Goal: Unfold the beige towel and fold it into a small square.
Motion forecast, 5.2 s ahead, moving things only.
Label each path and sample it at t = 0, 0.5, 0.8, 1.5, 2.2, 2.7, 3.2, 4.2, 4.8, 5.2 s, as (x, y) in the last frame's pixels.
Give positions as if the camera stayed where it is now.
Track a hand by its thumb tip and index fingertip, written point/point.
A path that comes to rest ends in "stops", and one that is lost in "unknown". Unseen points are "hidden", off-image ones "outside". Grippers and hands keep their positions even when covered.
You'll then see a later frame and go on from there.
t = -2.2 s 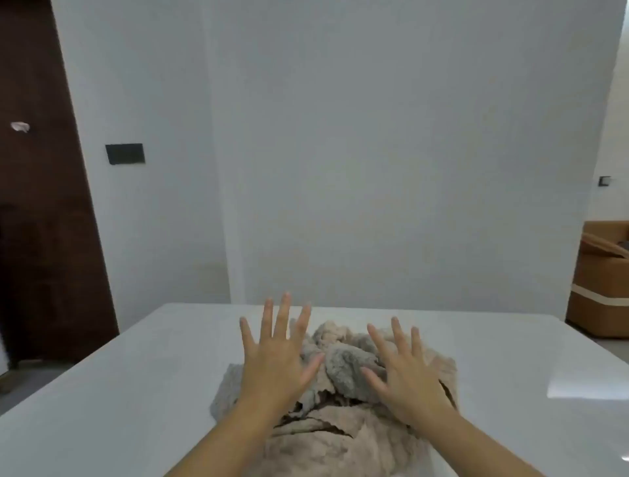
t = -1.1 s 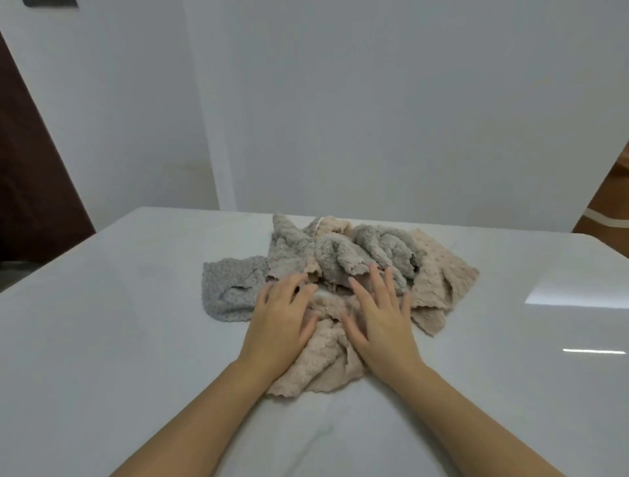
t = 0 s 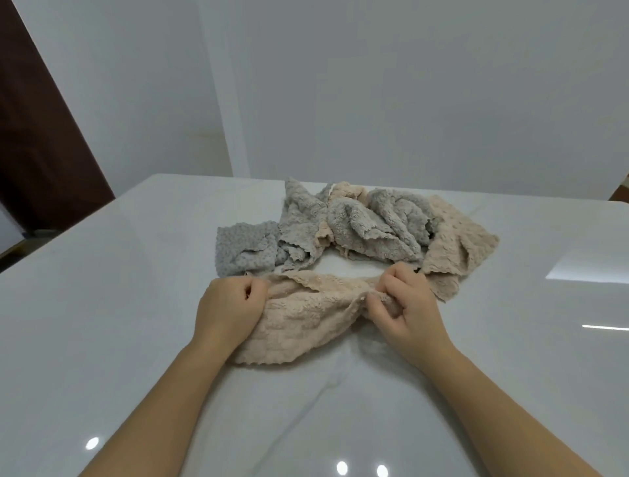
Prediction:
beige textured towel: (303, 315) (319, 333) (317, 327) (363, 439) (349, 417) (343, 398) (343, 404) stops
left hand: (257, 279)/(253, 306) (256, 294)/(253, 289) (251, 279)/(242, 277) (228, 222)/(236, 226) (357, 307)/(354, 266) (310, 302)/(304, 273) (291, 305)/(280, 272) (369, 381)/(360, 328) (266, 419)/(258, 344) (264, 421)/(257, 346)
right hand: (369, 290)/(384, 305) (355, 313)/(355, 291) (393, 275)/(384, 271) (453, 212)/(445, 216) (356, 309)/(359, 278) (354, 308)/(355, 280) (309, 320)/(309, 287) (377, 308)/(383, 280) (331, 322)/(346, 274) (302, 438)/(311, 368)

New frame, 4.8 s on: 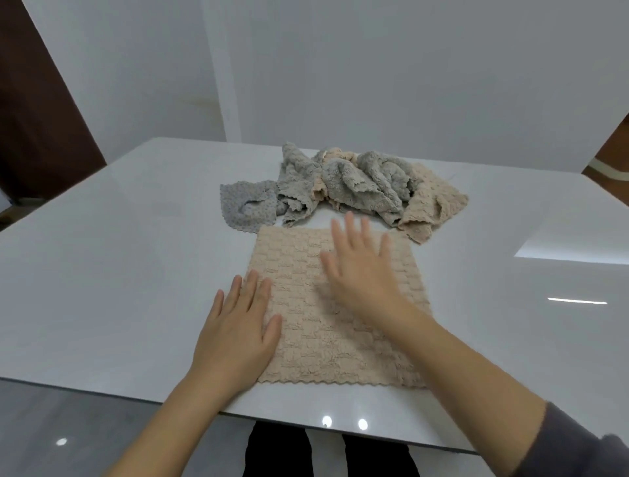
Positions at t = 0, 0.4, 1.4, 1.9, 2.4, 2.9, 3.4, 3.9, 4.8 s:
beige textured towel: (332, 303) (332, 303) (335, 295) (327, 308) (326, 286) stops
left hand: (276, 312)/(265, 268) (274, 314)/(264, 270) (282, 350)/(286, 347) (232, 294)/(239, 297) (246, 238)/(249, 255) (260, 244)/(257, 220) (297, 276)/(302, 245) (276, 266)/(265, 236) (286, 268)/(276, 240)
right hand: (325, 248)/(338, 213) (302, 328)/(309, 284) (381, 365)/(363, 337) (427, 303)/(425, 319) (410, 253)/(412, 268) (405, 261)/(408, 252) (312, 276)/(321, 245) (368, 276)/(383, 249) (368, 268)/(384, 240)

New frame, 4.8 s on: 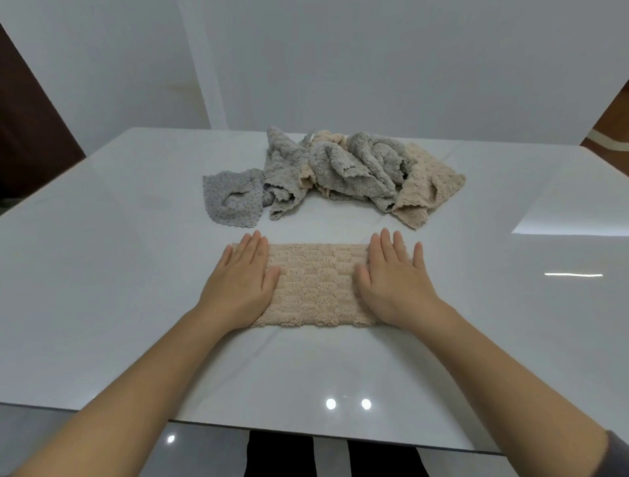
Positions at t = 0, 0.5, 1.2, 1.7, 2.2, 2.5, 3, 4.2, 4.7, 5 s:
beige textured towel: (319, 284) (319, 284) (319, 284) (304, 279) (271, 272) (306, 273) (330, 272) (272, 279) (274, 274) (330, 271)
left hand: (275, 263)/(263, 233) (271, 264)/(261, 234) (244, 247)/(244, 224) (263, 251)/(256, 250) (229, 229)/(230, 242) (289, 197)/(300, 224) (310, 252)/(310, 224) (218, 248)/(201, 266) (230, 194)/(235, 214) (297, 210)/(311, 225)
right hand: (361, 259)/(377, 228) (326, 271)/(338, 237) (361, 272)/(368, 232) (318, 272)/(326, 238) (278, 272)/(287, 239) (330, 204)/(295, 229) (355, 245)/(341, 245) (263, 276)/(271, 241) (284, 223)/(289, 210) (341, 212)/(310, 233)

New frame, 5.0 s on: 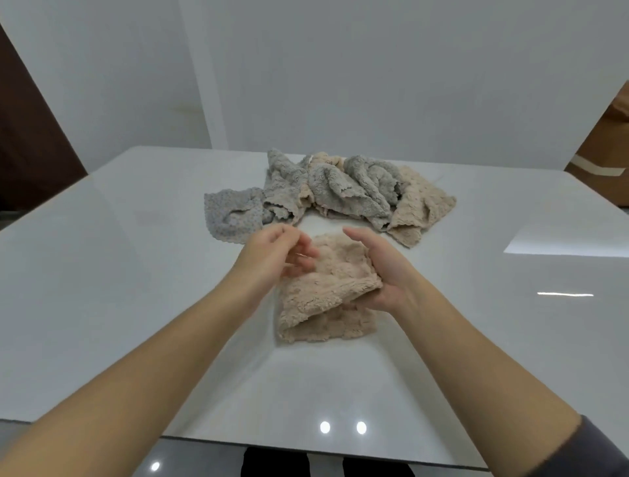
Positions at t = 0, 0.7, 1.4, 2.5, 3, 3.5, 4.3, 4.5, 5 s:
beige textured towel: (328, 287) (334, 292) (324, 309) (312, 307) (326, 306) stops
left hand: (298, 228)/(310, 243) (336, 284)/(321, 249) (281, 285)/(282, 274) (290, 296)/(265, 274) (325, 282)/(318, 251) (322, 281)/(319, 253) (323, 281)/(319, 252) (323, 282)/(318, 252) (304, 266)/(290, 230)
right hand: (339, 231)/(309, 251) (353, 261)/(360, 276) (338, 279)/(324, 244) (307, 266)/(305, 243) (383, 288)/(375, 276) (342, 328)/(327, 304) (363, 328)/(348, 310) (364, 327)/(345, 305) (339, 256)/(345, 225)

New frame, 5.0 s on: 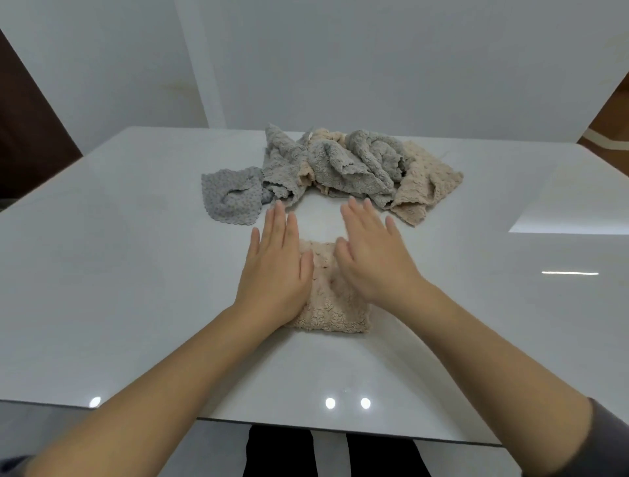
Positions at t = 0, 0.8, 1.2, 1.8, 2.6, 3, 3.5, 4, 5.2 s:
beige textured towel: (324, 287) (320, 289) (310, 287) (310, 287) (301, 274) (302, 273) (302, 273) (302, 273) (308, 285)
left hand: (304, 246)/(289, 208) (323, 294)/(307, 240) (251, 267)/(257, 217) (306, 283)/(282, 247) (282, 316)/(264, 239) (293, 260)/(283, 230) (288, 260)/(280, 226) (329, 338)/(361, 292) (277, 253)/(272, 254)
right hand: (340, 234)/(346, 203) (326, 263)/(334, 233) (344, 240)/(349, 213) (315, 273)/(311, 240) (319, 256)/(316, 226) (314, 257)/(316, 224) (316, 247)/(313, 220) (275, 235)/(254, 210) (334, 247)/(338, 212)

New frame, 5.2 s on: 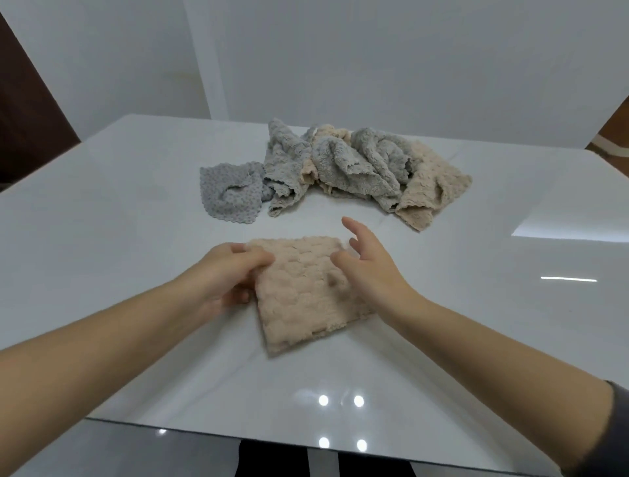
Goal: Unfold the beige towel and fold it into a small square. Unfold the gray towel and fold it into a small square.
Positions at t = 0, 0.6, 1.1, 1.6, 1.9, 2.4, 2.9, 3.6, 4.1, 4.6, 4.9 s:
beige textured towel: (307, 288) (396, 235) (527, 228) (578, 230) (585, 238) (614, 239) (623, 235) stops
gray textured towel: (350, 167) (350, 167) (350, 167) (350, 167) (350, 167) (350, 167) (350, 167) (342, 167) (371, 149) (344, 179) (324, 179)
left hand: (276, 255)/(271, 256) (390, 213)/(398, 211) (526, 227)/(528, 220) (591, 234)/(593, 221) (592, 233)/(595, 235) (463, 231)/(460, 213) (349, 198)/(358, 191) (252, 198)/(263, 190) (351, 191)/(344, 131) (296, 155)/(303, 155) (253, 112)/(243, 131)
right hand: (336, 251)/(341, 215) (448, 239)/(443, 236) (601, 231)/(589, 225) outside outside (620, 242)/(624, 214) (458, 223)/(454, 191) (356, 189)/(356, 174) (350, 138)/(363, 97) (400, 89)/(398, 84) (401, 89)/(399, 94)

